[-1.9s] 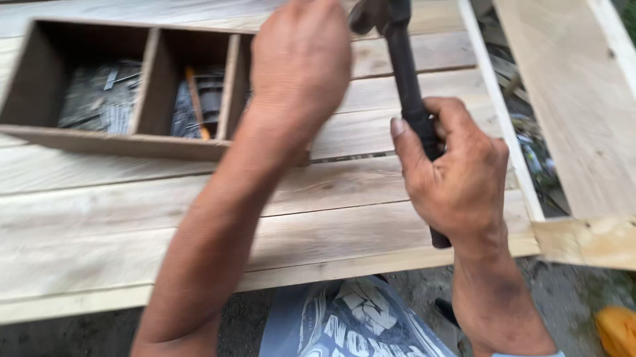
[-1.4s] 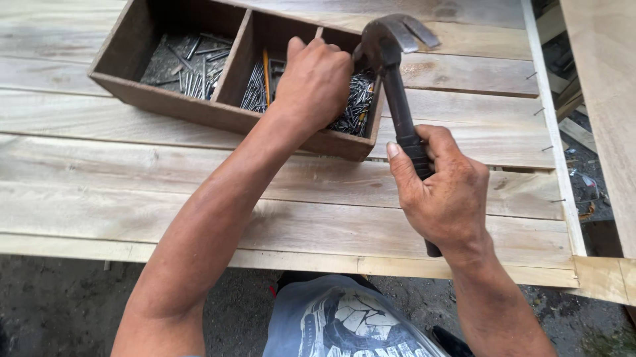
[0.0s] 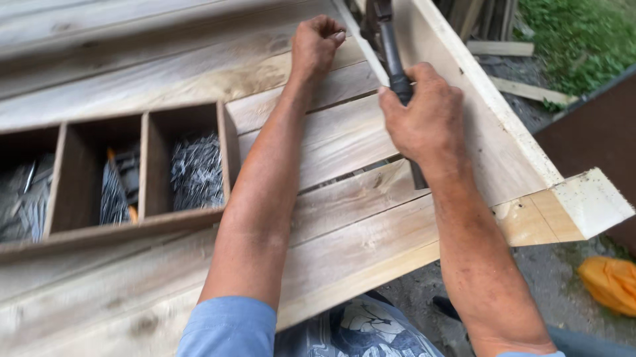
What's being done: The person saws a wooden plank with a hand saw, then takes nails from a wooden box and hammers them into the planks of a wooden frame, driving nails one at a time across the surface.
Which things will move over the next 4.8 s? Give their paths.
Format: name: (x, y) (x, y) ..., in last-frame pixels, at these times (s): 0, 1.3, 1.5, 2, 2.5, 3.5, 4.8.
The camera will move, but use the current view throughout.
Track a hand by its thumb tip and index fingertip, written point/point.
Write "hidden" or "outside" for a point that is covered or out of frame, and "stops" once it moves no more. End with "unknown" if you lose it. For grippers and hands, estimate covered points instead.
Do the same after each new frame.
black claw hammer: (392, 55) (391, 61) (393, 50) (389, 53) (388, 54) (293, 125) (315, 242)
small steel nail: (343, 33) (371, 53) (370, 56) (370, 53) hidden hidden hidden
left hand: (343, 31)/(342, 29) (365, 56)/(366, 53) (366, 59)/(365, 56) (363, 58)/(364, 53) (354, 57)/(359, 51) (197, 128)/(197, 123) (270, 271)/(276, 258)
right hand: (384, 87)/(404, 79) (386, 88)/(399, 86) (388, 80)/(404, 76) (383, 86)/(399, 84) (382, 84)/(399, 82) (298, 148)/(303, 140) (333, 284)/(334, 260)

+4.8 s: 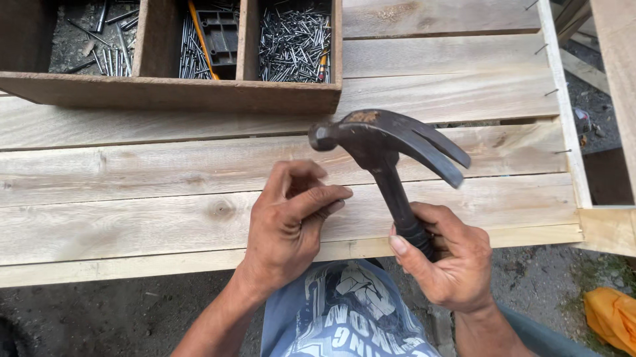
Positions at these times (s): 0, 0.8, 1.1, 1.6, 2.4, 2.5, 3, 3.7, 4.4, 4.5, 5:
black claw hammer: (390, 188) (445, 220) (454, 210) (466, 227) (428, 166) (421, 145) (385, 123) (394, 137) (401, 124) (411, 129) (440, 154)
small steel nail: (343, 197) (347, 202) (352, 198) (350, 200) (351, 209) stops
small steel nail: hidden hidden hidden hidden hidden hidden hidden hidden (330, 143) (334, 150) (342, 149)
left hand: (335, 203)/(346, 192) (344, 194)/(344, 190) (343, 188)/(348, 187) (351, 189)/(349, 190) (318, 140)/(336, 129) (305, 56)/(314, 47) (285, 18)/(292, 15) (310, 15)/(312, 25) (333, 150)/(334, 140) (335, 157)/(339, 146) (340, 153)/(340, 147)
right hand: (398, 239)/(404, 214) (446, 267)/(471, 245) (458, 258)/(479, 251) (465, 275)/(486, 263) (415, 220)/(433, 216) (396, 198)/(408, 197) (361, 162)/(367, 166) (366, 182)/(372, 181) (393, 173)/(411, 173) (406, 177)/(425, 175) (452, 197)/(470, 185)

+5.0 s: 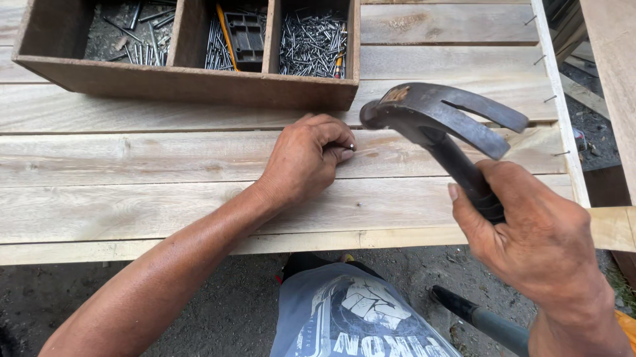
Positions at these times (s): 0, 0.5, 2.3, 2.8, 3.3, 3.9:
black claw hammer: (444, 154) (488, 157) (391, 41) (382, 49) (414, 61) (436, 99)
left hand: (348, 153)/(348, 148) (351, 152)/(349, 151) outside outside (348, 90)/(358, 80) (349, 95)/(351, 90)
right hand: (456, 194)/(472, 183) (467, 197)/(485, 195) (371, 79)/(381, 83) (370, 97)/(386, 98) (409, 109)/(431, 97) (439, 132)/(457, 126)

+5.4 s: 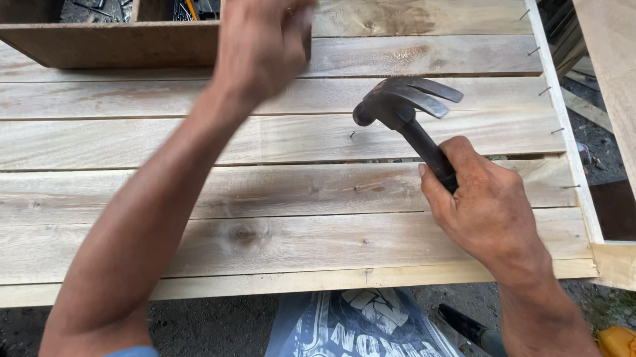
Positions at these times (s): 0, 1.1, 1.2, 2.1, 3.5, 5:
black claw hammer: (417, 139) (418, 132) (421, 126) (427, 113) (439, 85) (365, 120)
small steel nail: hidden hidden (334, 65) (347, 83) (348, 88) hidden
left hand: (301, 17)/(309, 18) (299, 45)/(317, 44) (313, 71)/(327, 70) (340, 91)/(346, 91) (337, 96)/(346, 97) (254, 2)/(262, 21)
right hand: (424, 169)/(438, 163) (422, 163)/(437, 154) (427, 159)/(444, 148) (433, 144)/(449, 136) (443, 115)/(453, 118) (373, 152)/(387, 147)

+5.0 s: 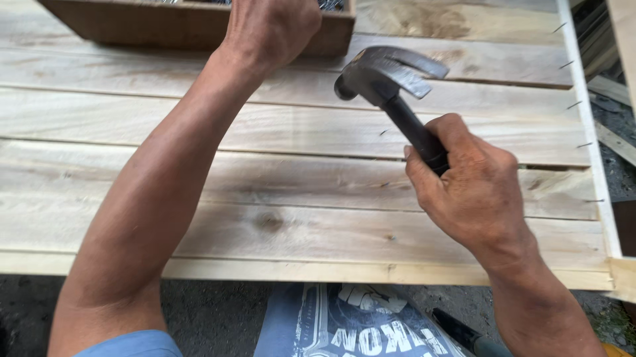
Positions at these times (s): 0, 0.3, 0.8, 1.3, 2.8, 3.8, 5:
black claw hammer: (403, 119) (337, 154) (239, 201) (220, 198) (188, 274) (207, 216) (198, 173)
wooden three-compartment nail box: (199, 18) (199, 18) (199, 18) (199, 18) (199, 18) (199, 18) (29, 34)
small steel nail: hidden (244, 87) (112, 176) (121, 215) (153, 222) hidden (143, 225)
left hand: outside/(304, 12) (248, 87)/(254, 84) (125, 173)/(132, 172) (141, 214)/(146, 210) (167, 217)/(174, 217) (293, 6)/outside (165, 4)/(172, 3)
right hand: (408, 151)/(423, 147) (348, 183)/(360, 174) (239, 227)/(252, 216) (211, 233)/(231, 228) (187, 310)/(200, 282) (197, 252)/(212, 248) (182, 205)/(184, 205)

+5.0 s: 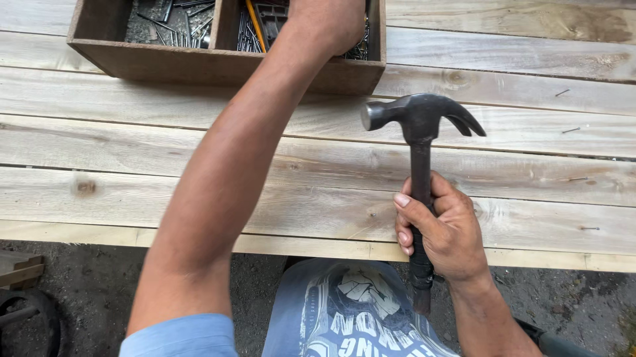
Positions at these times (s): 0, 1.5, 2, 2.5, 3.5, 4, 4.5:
black claw hammer: (420, 169) (442, 150) (446, 152) (443, 155) (447, 153) (438, 166) (444, 169)
wooden three-compartment nail box: (231, 38) (180, 9) stops
small steel nail: hidden (369, 110) (369, 124) (370, 126) (372, 126) (367, 132) (367, 135)
left hand: (346, 10)/(348, 9) (368, 108)/(375, 106) (368, 131)/(374, 124) (365, 132)/(371, 128) (368, 131)/(375, 128) (369, 135)/(371, 131) (370, 136)/(372, 134)
right hand: (402, 198)/(401, 198) (430, 182)/(444, 178) (439, 175)/(453, 162) (438, 178)/(454, 160) (444, 177)/(457, 149) (444, 190)/(453, 174) (446, 194)/(457, 172)

